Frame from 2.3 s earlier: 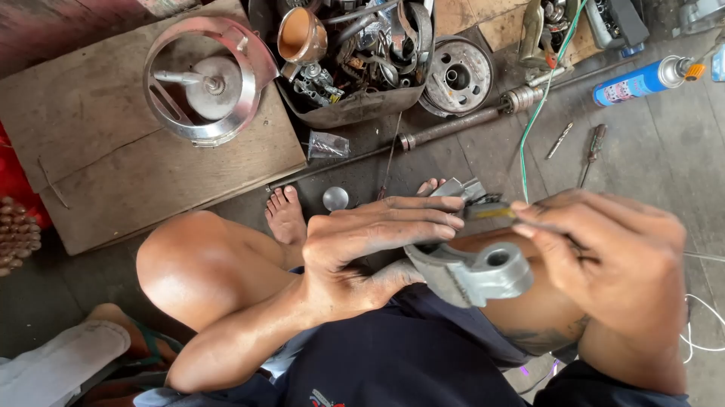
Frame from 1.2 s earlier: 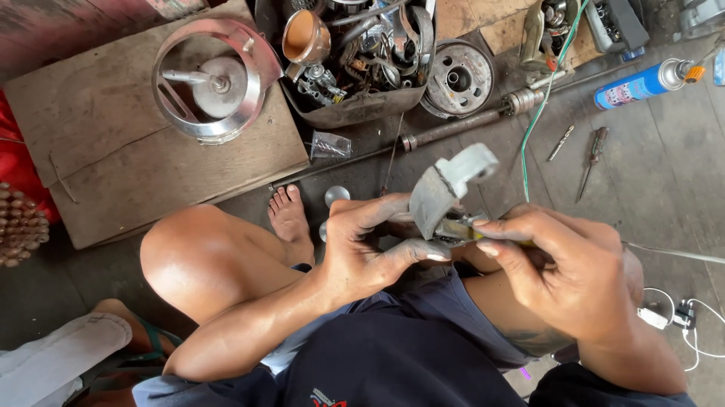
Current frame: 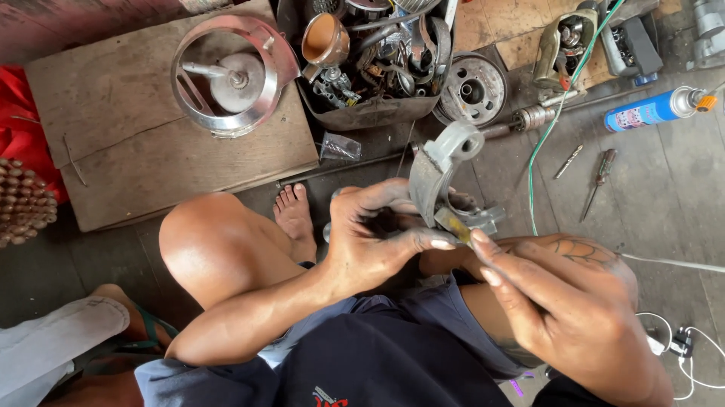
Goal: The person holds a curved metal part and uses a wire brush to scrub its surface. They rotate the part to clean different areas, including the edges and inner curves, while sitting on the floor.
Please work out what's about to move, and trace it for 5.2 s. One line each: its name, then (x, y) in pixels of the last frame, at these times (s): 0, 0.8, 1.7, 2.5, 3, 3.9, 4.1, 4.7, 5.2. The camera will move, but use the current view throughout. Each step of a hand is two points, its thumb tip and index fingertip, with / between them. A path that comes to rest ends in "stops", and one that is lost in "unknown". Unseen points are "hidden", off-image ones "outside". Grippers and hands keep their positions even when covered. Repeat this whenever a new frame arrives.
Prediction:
curved gray metal clutch shoe: (431, 184) (441, 171) (459, 165) (474, 181) (493, 197) (455, 159) (453, 156) (436, 154) (461, 145)
yellow-handled wire brush: (471, 237) (500, 233) (507, 232) (507, 229) (516, 227) (522, 229) (514, 225) (522, 242) (545, 244)
left hand: (448, 246)/(450, 202) (458, 229)/(453, 188) (457, 215)/(459, 182) (455, 230)/(448, 167) (465, 236)/(468, 171) (451, 212)/(447, 166) (449, 208)/(447, 175) (445, 195)/(446, 169) (465, 184)/(468, 165)
right hand: (490, 264)/(478, 246) (533, 264)/(500, 224) (530, 235)/(493, 224) (523, 229)/(520, 228) (534, 229)/(526, 227) (516, 231)/(522, 219) (517, 229)/(527, 238) (524, 250)/(525, 245) (542, 249)/(542, 240)

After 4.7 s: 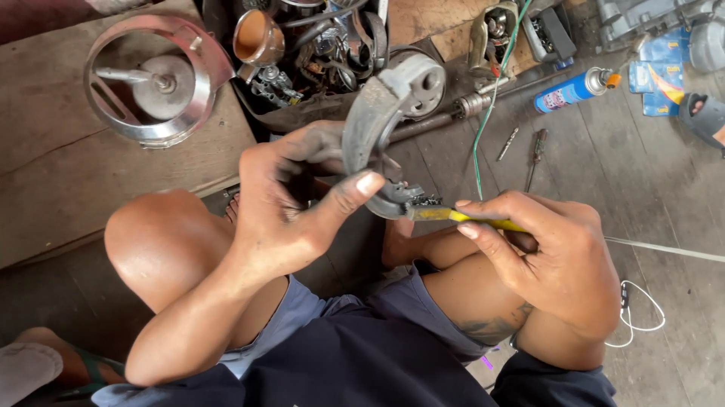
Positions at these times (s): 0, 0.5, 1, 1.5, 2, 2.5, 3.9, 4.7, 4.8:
curved gray metal clutch shoe: (368, 136) (392, 124) (386, 179) (334, 182) (331, 197) (284, 220) (357, 92) (372, 128) (383, 128)
yellow-handled wire brush: (467, 217) (487, 216) (464, 230) (507, 217) (531, 213) (559, 175) (425, 177) (444, 202) (443, 204)
left hand: (381, 176)/(381, 150) (399, 162)/(402, 145) (404, 232)/(399, 187) (349, 237)/(339, 175) (334, 246)/(352, 190) (271, 264)/(321, 200) (364, 135)/(366, 86) (377, 171)/(370, 121) (389, 175)/(388, 126)
right hand: (469, 225)/(470, 220) (485, 221)/(484, 213) (459, 235)/(460, 227) (506, 222)/(506, 214) (529, 210)/(534, 200) (560, 174)/(571, 162) (433, 183)/(440, 190) (451, 215)/(457, 212) (449, 219)/(454, 216)

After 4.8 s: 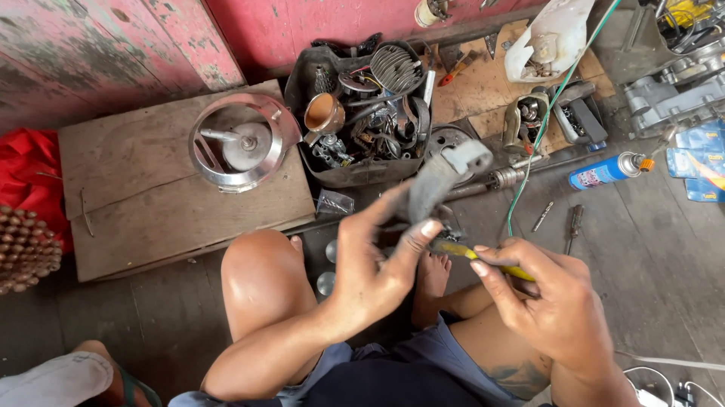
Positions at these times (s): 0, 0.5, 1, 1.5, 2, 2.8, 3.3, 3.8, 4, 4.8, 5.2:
curved gray metal clutch shoe: (433, 187) (425, 191) (418, 185) (400, 209) (432, 238) (462, 299) (453, 316) (428, 229) (421, 212) (426, 192) (441, 186)
yellow-handled wire brush: (478, 257) (488, 260) (483, 256) (511, 238) (534, 243) (506, 244) (500, 241) (482, 256) (475, 261) (478, 231) (487, 222)
left hand: (435, 222)/(436, 186) (426, 224)/(424, 183) (422, 218)/(420, 180) (393, 221)/(411, 188) (416, 249)/(452, 205) (425, 325)/(452, 272) (430, 320)/(450, 324) (444, 265)/(432, 211) (446, 253)/(433, 201) (450, 239)/(436, 201) (459, 237)/(457, 187)
right hand: (483, 270)/(488, 268) (489, 271)/(491, 268) (485, 267)/(489, 267) (509, 246)/(510, 237) (513, 242)/(512, 232) (501, 252)/(499, 236) (496, 250)/(495, 236) (484, 263)/(483, 249) (481, 270)/(474, 259) (484, 247)/(476, 227) (495, 236)/(491, 216)

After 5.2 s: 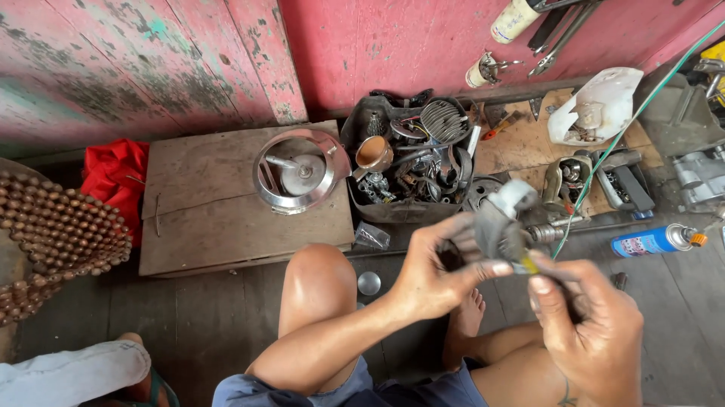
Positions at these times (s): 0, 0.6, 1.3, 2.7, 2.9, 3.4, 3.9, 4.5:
curved gray metal clutch shoe: (494, 226) (490, 236) (497, 238) (485, 240) (475, 234) (474, 231) (478, 255) (492, 280)
yellow-handled wire brush: (532, 267) (531, 272) (538, 274) (529, 281) (527, 285) (577, 295) (511, 292) (543, 271)
left hand: (509, 274)/(508, 229) (509, 283)/(505, 246) (514, 277)/(492, 263) (512, 284)/(495, 264) (507, 274)/(507, 245) (475, 246)/(481, 204) (469, 290)/(483, 238) (465, 288)/(501, 263)
right hand: (540, 282)/(537, 262) (535, 291)/(530, 274) (540, 288)/(539, 269) (532, 298)/(535, 293) (537, 304)/(533, 291) (575, 299)/(582, 284) (525, 297)/(523, 298) (551, 281)/(546, 283)

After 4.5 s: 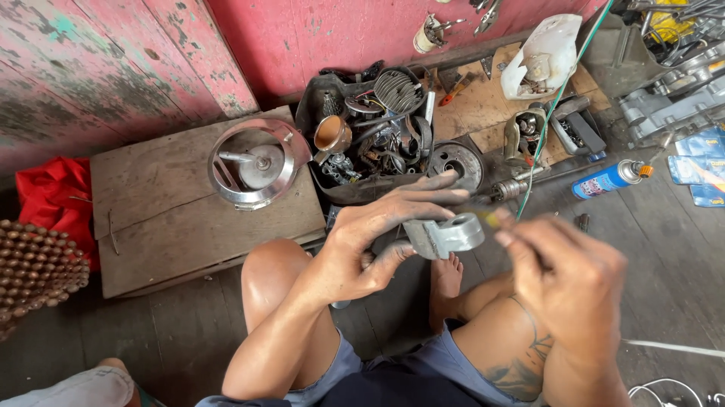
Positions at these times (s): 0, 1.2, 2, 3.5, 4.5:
curved gray metal clutch shoe: (439, 235) (442, 205) (472, 236) (457, 195) (459, 196)
yellow-handled wire brush: (497, 220) (564, 213) (549, 211) (490, 246) (495, 250)
left hand: (412, 247)/(448, 217) (441, 233)/(439, 191) (478, 314)/(490, 240) (483, 295)/(453, 181) (486, 292)/(458, 179)
right hand: (506, 230)/(502, 232) (550, 236)/(539, 219) (513, 225)/(509, 201) (485, 255)/(499, 257) (494, 254)/(499, 255)

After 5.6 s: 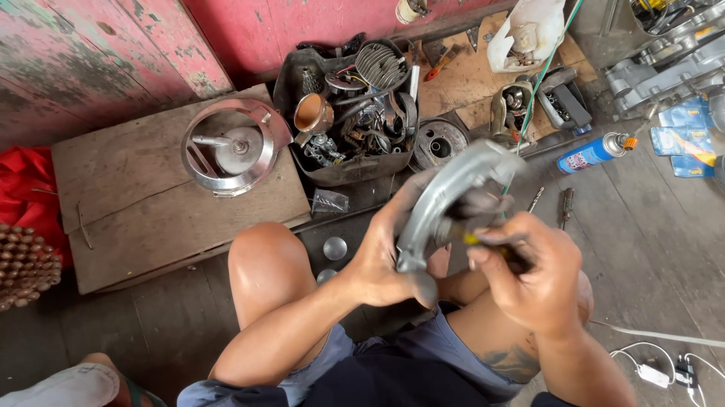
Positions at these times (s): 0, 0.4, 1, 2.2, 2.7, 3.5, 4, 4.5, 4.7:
curved gray metal clutch shoe: (442, 192) (434, 176) (446, 185) (408, 163) (398, 174) (412, 199) (398, 199) (426, 207) (419, 225)
yellow-handled wire brush: (479, 241) (483, 228) (459, 238) (432, 236) (432, 246) (469, 242) (428, 259) (430, 239) (416, 251)
left hand: (419, 298)/(459, 172) (402, 273)/(455, 158) (472, 288)/(433, 169) (437, 266)/(401, 151) (423, 271)/(389, 158) (416, 311)/(418, 183) (345, 257)/(422, 182) (402, 213)/(419, 206) (418, 227)/(417, 244)
right hand: (472, 244)/(490, 247) (478, 234)/(493, 234) (458, 243)/(470, 249) (439, 243)/(435, 246) (433, 251)/(442, 260) (476, 247)/(473, 242) (427, 272)/(429, 269) (443, 247)/(445, 250) (426, 257)/(427, 255)

